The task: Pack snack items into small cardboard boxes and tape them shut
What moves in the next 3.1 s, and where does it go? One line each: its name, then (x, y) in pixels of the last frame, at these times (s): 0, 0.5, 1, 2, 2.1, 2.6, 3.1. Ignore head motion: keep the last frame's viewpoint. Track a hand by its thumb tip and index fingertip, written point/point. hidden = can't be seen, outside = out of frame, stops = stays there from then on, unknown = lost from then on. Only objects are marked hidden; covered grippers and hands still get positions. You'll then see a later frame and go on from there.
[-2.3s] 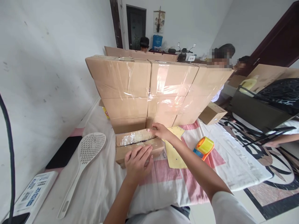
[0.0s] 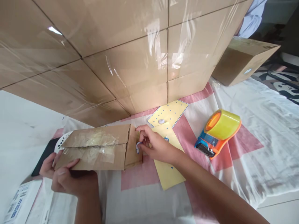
small blue and white sticker: (138, 147) (137, 141) (137, 140) (138, 141) (138, 141) hidden hidden
left hand: (70, 165)/(80, 168) (68, 166)/(78, 161) (67, 165)/(80, 159) (67, 165)/(79, 159) (68, 165)/(79, 160) (66, 166)/(80, 159) (68, 166)/(81, 158)
right hand: (140, 145)/(135, 133) (138, 139)/(140, 135) (137, 142)/(132, 139) (136, 142)/(137, 141) (137, 142)/(137, 141) (139, 138)/(138, 139) (138, 145)/(135, 138)

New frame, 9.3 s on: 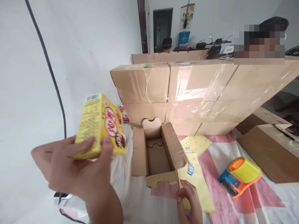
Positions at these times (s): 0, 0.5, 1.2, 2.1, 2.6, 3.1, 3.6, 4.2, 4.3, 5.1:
small taped cardboard box: (157, 154) (157, 154) (154, 153) (144, 171) (147, 174) (147, 176) (149, 166) (148, 158) (150, 157) (146, 161)
yellow snack carton: (100, 126) (162, 149) (158, 154) (148, 166) stops
orange and blue tape dispenser with yellow roll: (240, 175) (240, 175) (240, 175) (240, 175) (240, 175) (240, 175) (240, 175) (235, 174) (233, 175) (237, 184)
left hand: (106, 137)/(92, 144) (164, 161)/(158, 159) (156, 158)/(149, 153) (112, 140)/(114, 138) outside/(118, 168) (120, 204)/(119, 167) (139, 173)/(140, 167) (147, 169)/(149, 159) (148, 170)/(150, 157) (237, 201)/(239, 213)
right hand: (182, 196)/(181, 183) (182, 205)/(183, 188) (174, 188)/(177, 168) (178, 177)/(181, 156) (170, 164)/(175, 141) (173, 159)/(167, 157) (201, 169)/(197, 162) (241, 166)/(233, 167) (239, 167)/(229, 164) (272, 188)/(249, 194)

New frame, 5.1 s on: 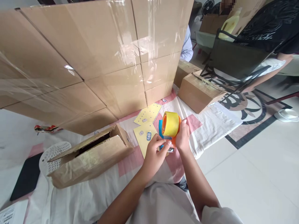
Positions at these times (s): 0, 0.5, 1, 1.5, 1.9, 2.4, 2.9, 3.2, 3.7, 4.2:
small taped cardboard box: (91, 158) (91, 158) (91, 158) (91, 158) (91, 158) (91, 158) (91, 158) (91, 153) (94, 152) (95, 151)
orange and blue tape dispenser with yellow roll: (170, 129) (166, 125) (169, 124) (171, 128) (183, 121) (176, 121) stops
strip of clear tape: hidden hidden (163, 141) (162, 148) (155, 150) (150, 158) (128, 162) (111, 143) (99, 147) (103, 145)
left hand: (170, 141)/(174, 146) (167, 141)/(168, 147) (166, 148)/(165, 157) (160, 145)/(161, 151) (153, 140)/(156, 143) (149, 149)/(139, 133) (122, 165)/(112, 147) (106, 158)/(84, 144) (102, 160)/(96, 146) (101, 161)/(104, 150)
right hand: (185, 119)/(178, 131) (173, 113)/(174, 126) (172, 109)/(170, 117) (176, 113)/(173, 121) (188, 109)/(184, 111) (183, 123)/(185, 124) (138, 155)/(139, 163) (122, 134)/(127, 141) (108, 137)/(113, 141) (110, 133)/(109, 108)

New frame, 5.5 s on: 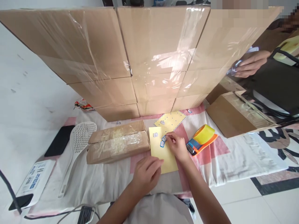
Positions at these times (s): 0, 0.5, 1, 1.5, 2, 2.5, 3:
small blue and white sticker: (164, 138) (166, 141) (167, 139) (164, 139) (164, 140) (163, 142) (171, 137)
left hand: (158, 165)/(164, 162) (162, 142)/(164, 143) (163, 141)/(163, 142) (164, 144)/(164, 142) (163, 146)/(165, 146) (160, 143)/(161, 145) (165, 148)/(165, 152)
right hand: (167, 137)/(165, 137) (169, 137)/(166, 136) (169, 137)/(168, 139) (169, 140)/(168, 140) (167, 140)/(169, 139) (166, 142)/(168, 140) (174, 136)/(176, 135)

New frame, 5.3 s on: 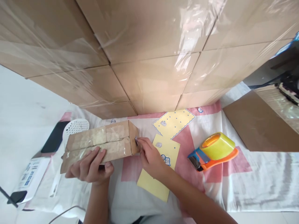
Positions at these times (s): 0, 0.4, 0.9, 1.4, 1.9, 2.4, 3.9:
small taped cardboard box: (100, 145) (96, 149) (96, 149) (96, 149) (100, 153) stops
left hand: (106, 160)/(104, 151) (107, 162)/(103, 152) (107, 164)/(103, 153) (106, 163)/(103, 152) (101, 168)/(99, 154) (103, 166)/(100, 154) (102, 169)/(99, 157)
right hand: (143, 151)/(134, 139) (144, 149)/(135, 141) (144, 142)/(141, 142) (141, 142)/(140, 139) (139, 141)/(138, 140) (141, 148)/(133, 139) (142, 140)/(139, 141)

